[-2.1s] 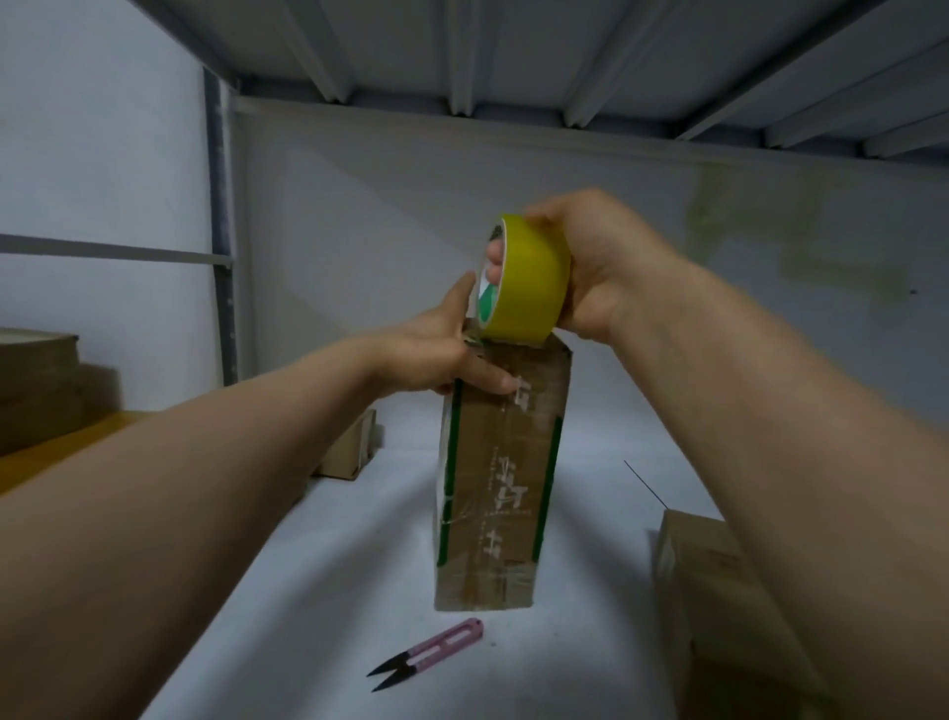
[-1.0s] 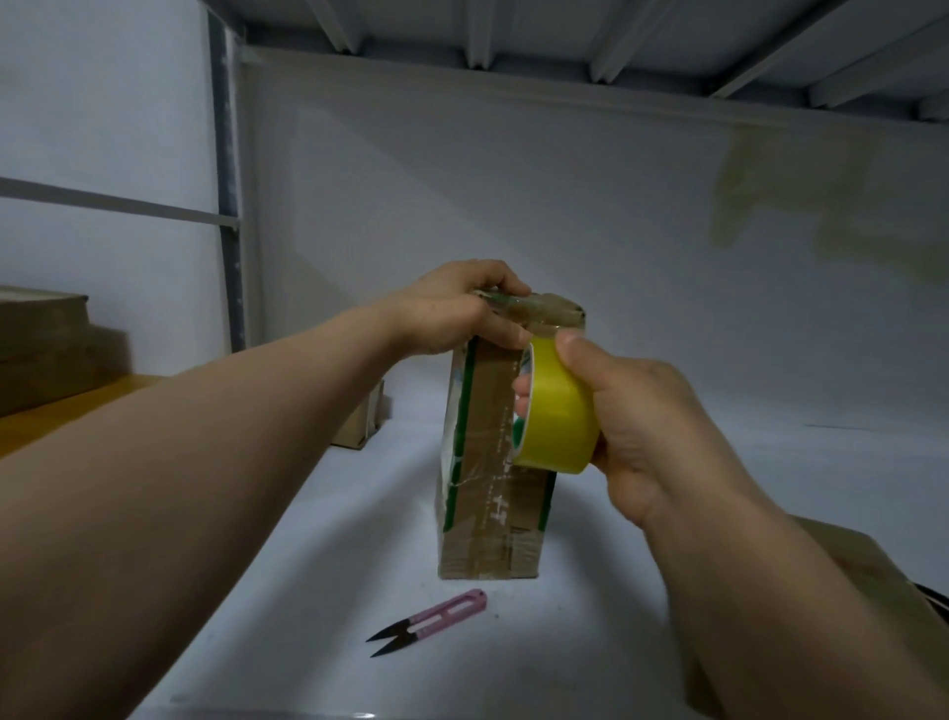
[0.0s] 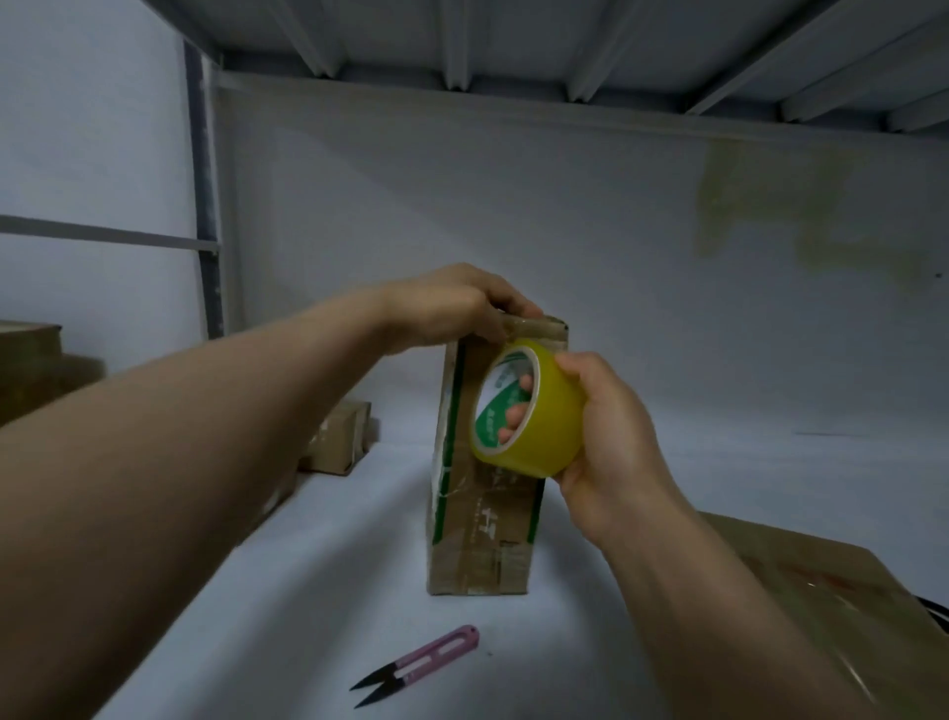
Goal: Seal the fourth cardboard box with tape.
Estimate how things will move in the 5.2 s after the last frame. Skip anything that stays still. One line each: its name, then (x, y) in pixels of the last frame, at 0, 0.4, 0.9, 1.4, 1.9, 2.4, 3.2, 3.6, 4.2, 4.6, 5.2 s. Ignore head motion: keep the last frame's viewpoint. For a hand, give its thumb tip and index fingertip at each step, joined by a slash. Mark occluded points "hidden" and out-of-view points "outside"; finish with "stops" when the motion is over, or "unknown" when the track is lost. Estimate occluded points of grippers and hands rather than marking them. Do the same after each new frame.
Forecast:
cardboard box with green print: (486, 472) (488, 425) (491, 439) (488, 491) (482, 522) (485, 534) (475, 524) (474, 529) (446, 531) (449, 532) (444, 496)
yellow tape roll: (528, 408) (490, 491) (505, 445) (498, 398) (458, 406) (471, 418) (485, 435) (497, 444) (529, 499) (547, 586) (545, 587)
left hand: (503, 338)/(540, 324) (531, 332)/(542, 329) (522, 316)/(517, 294) (475, 326)/(467, 337) (428, 414)/(458, 356) (455, 431)/(459, 438) (457, 477)/(479, 464) (457, 492)/(486, 469) (459, 527)/(484, 464) (475, 513)/(486, 461) (480, 553)/(507, 517)
right hand: (547, 349)/(516, 361) (508, 397)/(489, 441) (519, 406)/(494, 416) (519, 381)/(495, 393) (471, 372)/(456, 400) (470, 350)/(476, 394) (487, 397)/(474, 423) (503, 380)/(486, 419) (507, 417)/(496, 449) (527, 505)/(523, 528) (541, 510)/(520, 534)

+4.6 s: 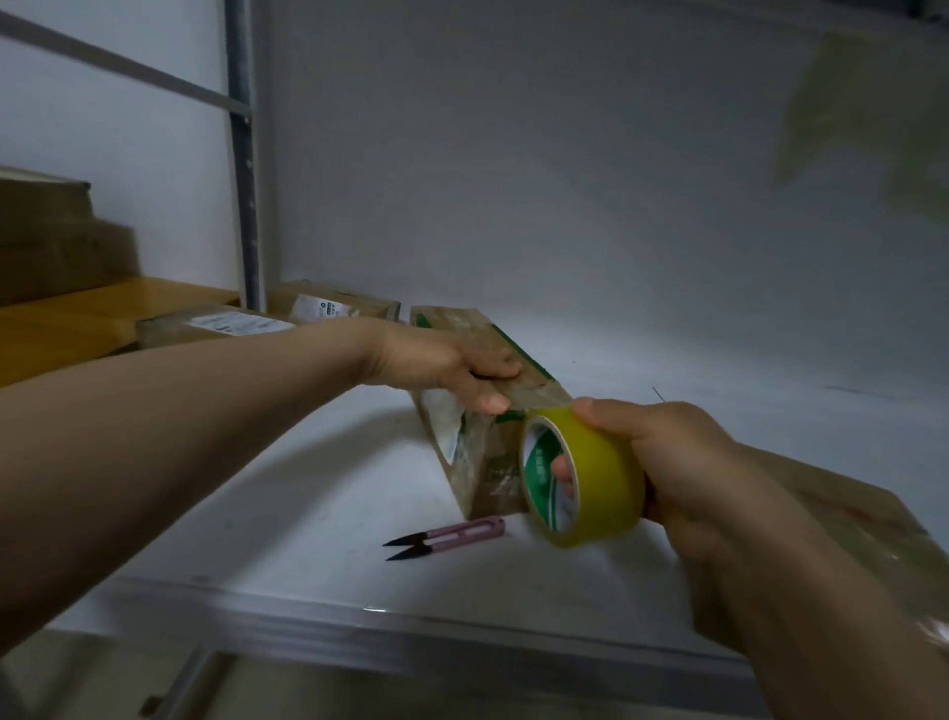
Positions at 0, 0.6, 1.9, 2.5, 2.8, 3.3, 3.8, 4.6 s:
cardboard box with green print: (482, 423) (483, 387) (510, 322) (555, 280) (540, 283) (509, 305) (507, 316) (514, 305)
yellow tape roll: (581, 477) (578, 478) (589, 268) (568, 392) (526, 389) (489, 424) (480, 425) (462, 412)
pink thread snips: (446, 537) (446, 537) (446, 537) (446, 537) (446, 537) (446, 537) (446, 537) (533, 361)
left hand: (513, 406)/(524, 363) (514, 443)/(543, 415) (542, 299)/(522, 160) (583, 320)/(583, 205) (538, 333)/(566, 247) (491, 348)/(437, 292) (495, 364)/(497, 365) (483, 361)/(490, 363)
right hand: (572, 400)/(563, 423) (586, 406)/(558, 429) (602, 157)/(566, 236) (582, 329)/(552, 376) (561, 347)/(583, 372) (506, 328)/(532, 272) (514, 349)/(533, 298) (539, 360)/(539, 375)

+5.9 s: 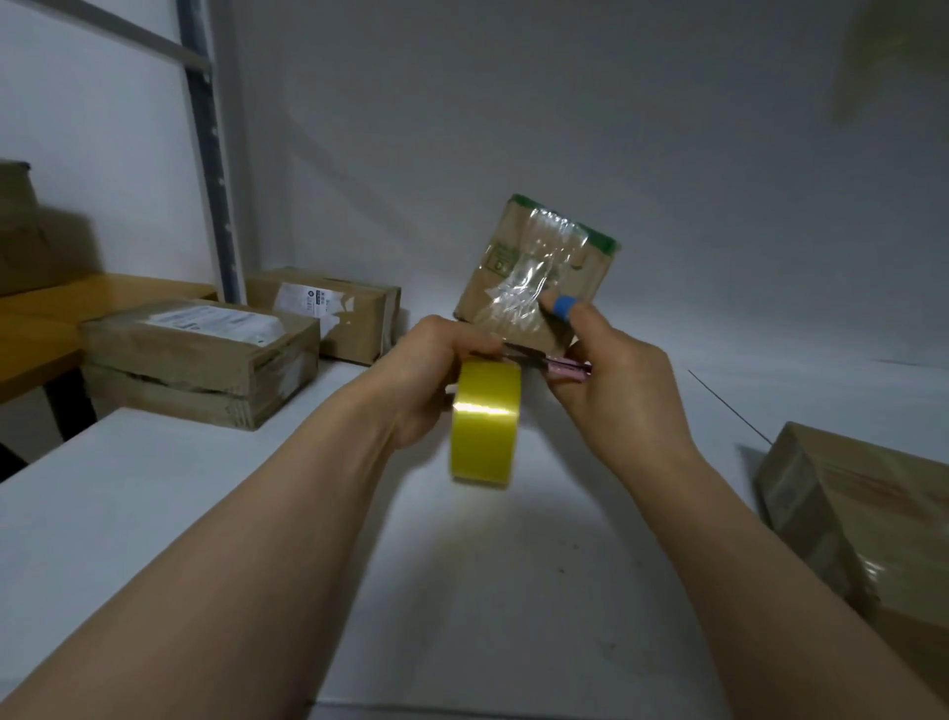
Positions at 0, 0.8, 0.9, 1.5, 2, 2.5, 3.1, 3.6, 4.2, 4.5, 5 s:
cardboard box with green print: (537, 279) (515, 283) (520, 286) (527, 292) (523, 277) (542, 269) (549, 366) stops
yellow tape roll: (485, 420) (462, 433) (463, 437) (463, 441) (460, 439) (441, 434) (397, 373) (466, 416) (509, 366) (489, 327) (504, 326)
pink thread snips: (546, 362) (524, 381) (540, 378) (525, 369) (508, 352) (531, 338) (510, 469) (521, 492) stops
left hand: (507, 346)/(515, 348) (501, 369)/(507, 357) (506, 376)/(511, 361) (502, 376)/(519, 362) (510, 379)/(513, 367) (494, 373)/(507, 353) (441, 291)/(438, 277) (521, 312)/(521, 324) (540, 408)/(512, 295) (523, 381)/(473, 266) (528, 380)/(484, 260)
right hand: (542, 363)/(547, 296) (534, 361)/(530, 380) (554, 356)/(549, 383) (530, 360)/(546, 394) (517, 334)/(506, 313) (522, 332)/(521, 287) (477, 514)/(510, 474) (502, 346)/(495, 343) (548, 320)/(545, 324) (539, 314)/(539, 325) (531, 327)/(546, 346)

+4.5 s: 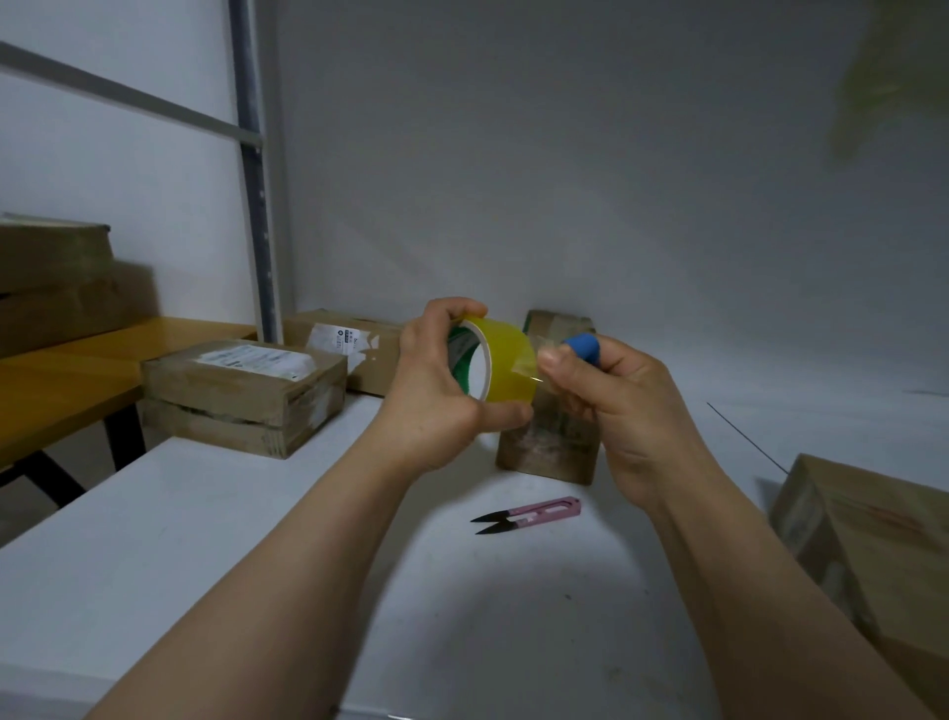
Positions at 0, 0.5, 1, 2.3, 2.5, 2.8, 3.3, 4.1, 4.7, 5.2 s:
cardboard box with green print: (552, 408) (552, 408) (552, 408) (534, 406) (534, 406) (517, 411) (507, 418) (566, 445) (578, 441) (564, 437)
yellow tape roll: (492, 365) (502, 363) (505, 374) (364, 446) stops
left hand: (531, 413)/(484, 309) (535, 412)/(493, 304) (535, 425)/(498, 317) (525, 433)/(523, 352) (524, 455)/(514, 363) (556, 280)/(509, 328) (539, 352)/(509, 326) (588, 368)/(589, 326) (658, 376)/(618, 379) (662, 345)/(607, 376)
right hand: (541, 352)/(542, 362) (536, 364)/(551, 380) (543, 366)/(542, 394) (551, 395)/(544, 367) (554, 394)/(544, 369) (533, 399)/(528, 372) (534, 377)/(526, 397) (695, 371)/(739, 377) (763, 365)/(717, 388) (729, 350)/(663, 377)

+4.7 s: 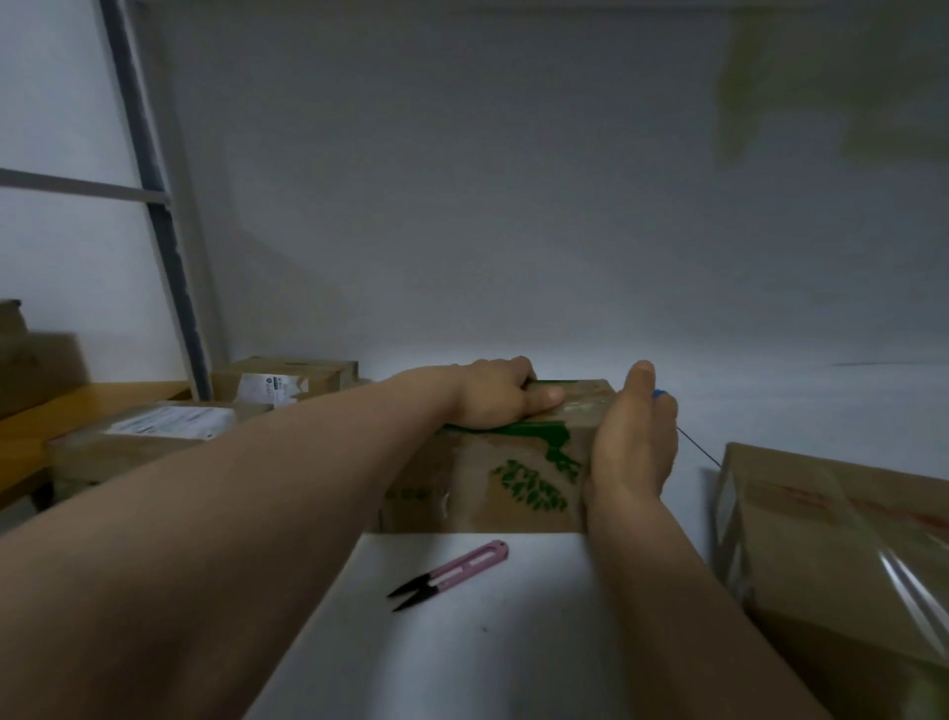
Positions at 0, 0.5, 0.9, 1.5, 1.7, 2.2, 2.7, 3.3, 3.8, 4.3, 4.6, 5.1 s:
cardboard box with green print: (497, 463) (485, 460) (433, 430) (508, 379) (517, 376) (469, 394) (462, 433) (444, 422) (448, 430) (444, 398) (430, 402) (410, 405)
left hand: (564, 389)/(535, 395) (568, 357)/(530, 391) (620, 384)/(585, 417) (557, 277)/(518, 298) (550, 267)/(514, 281) (387, 249)/(379, 327) (361, 316)/(377, 345) (331, 312)/(368, 360) (330, 276)/(326, 326) (360, 291)/(325, 356) (335, 304)/(296, 339) (411, 313)/(388, 352)
right hand: (655, 368)/(626, 392) (620, 358)/(579, 386) (607, 359)/(573, 380) (616, 344)/(526, 346) (622, 345)/(535, 340) (559, 331)/(553, 350) (540, 353)/(565, 372) (540, 360)/(567, 368) (544, 367)/(586, 381) (539, 328)/(547, 333) (458, 464)/(539, 306) (448, 476)/(502, 316)

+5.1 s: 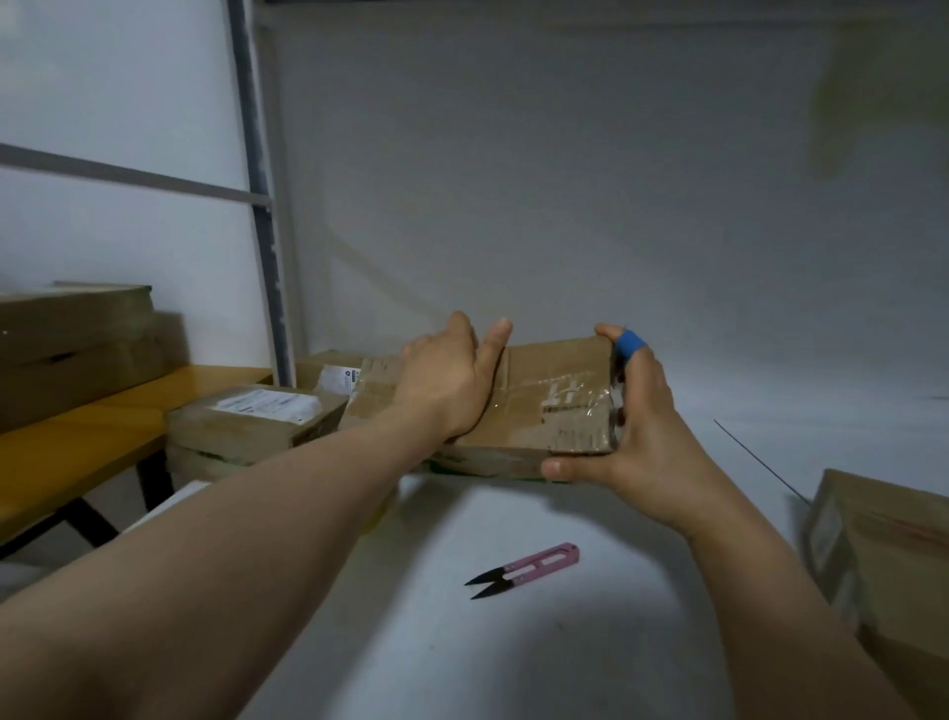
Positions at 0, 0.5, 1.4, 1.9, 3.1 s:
cardboard box with green print: (497, 404) (467, 406) (530, 373) (498, 400) (544, 416)
left hand: (500, 316)/(472, 352) (593, 312)/(550, 313) (496, 320)/(517, 282) (486, 272)/(460, 316) (552, 481)/(500, 342)
right hand: (538, 474)/(596, 324) (528, 470)/(591, 336) (530, 464)/(620, 299) (462, 452)/(539, 331) (601, 421)/(594, 413)

